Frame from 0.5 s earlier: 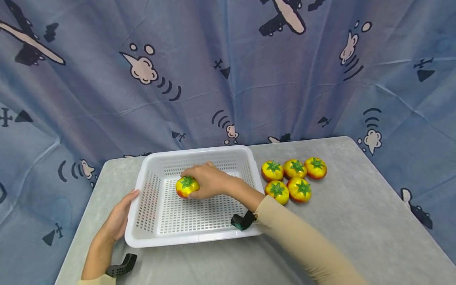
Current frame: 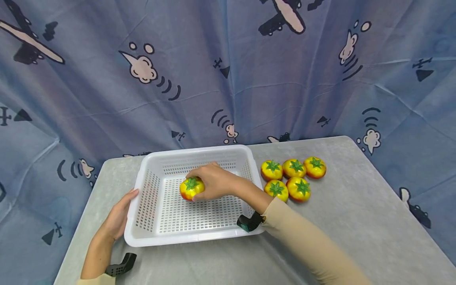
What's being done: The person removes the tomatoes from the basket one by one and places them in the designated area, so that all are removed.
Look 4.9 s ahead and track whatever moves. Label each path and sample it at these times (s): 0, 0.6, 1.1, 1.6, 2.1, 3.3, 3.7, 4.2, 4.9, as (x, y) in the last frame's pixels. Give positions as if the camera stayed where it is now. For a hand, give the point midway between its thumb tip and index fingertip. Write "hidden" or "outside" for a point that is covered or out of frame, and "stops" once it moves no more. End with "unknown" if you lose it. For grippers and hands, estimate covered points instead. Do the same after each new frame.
yellow-red tomato with green top: (192, 188) (196, 191) (207, 187) (223, 183) (244, 181) (283, 168) (289, 166) (294, 166) (305, 164)
right hand: (197, 190) (201, 193) (212, 188) (228, 186) (248, 181) (289, 169) (294, 166) (300, 165) (310, 164)

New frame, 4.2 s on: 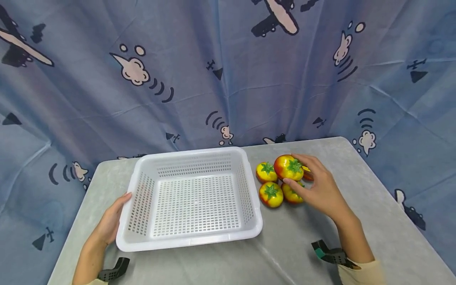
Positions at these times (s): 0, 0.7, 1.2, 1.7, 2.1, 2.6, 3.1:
yellow-red tomato with green top: (289, 168) (299, 166) (315, 175) (318, 184) (318, 188) stops
right hand: (294, 168) (304, 166) (320, 174) (323, 181) (324, 186) stops

